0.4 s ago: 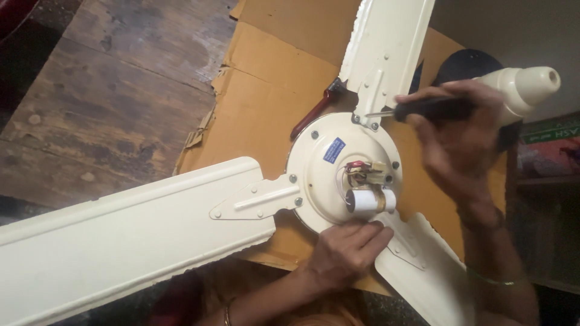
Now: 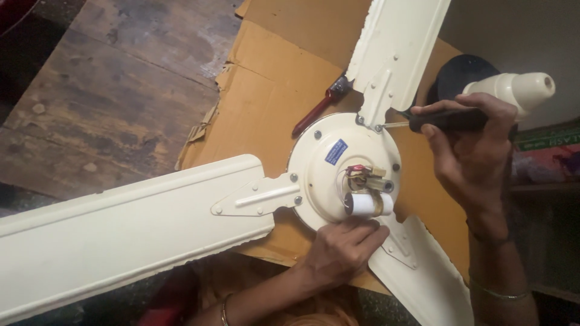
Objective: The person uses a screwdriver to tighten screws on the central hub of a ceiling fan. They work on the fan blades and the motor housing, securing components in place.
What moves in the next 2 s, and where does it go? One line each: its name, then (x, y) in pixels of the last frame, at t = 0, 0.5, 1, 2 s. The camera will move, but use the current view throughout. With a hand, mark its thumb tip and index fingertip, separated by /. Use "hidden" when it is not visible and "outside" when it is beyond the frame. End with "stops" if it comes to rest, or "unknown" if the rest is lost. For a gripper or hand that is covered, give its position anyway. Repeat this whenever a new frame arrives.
right hand: (429, 125)/(461, 101) (424, 127)/(458, 102) (417, 130)/(448, 101) (423, 121)/(458, 112)

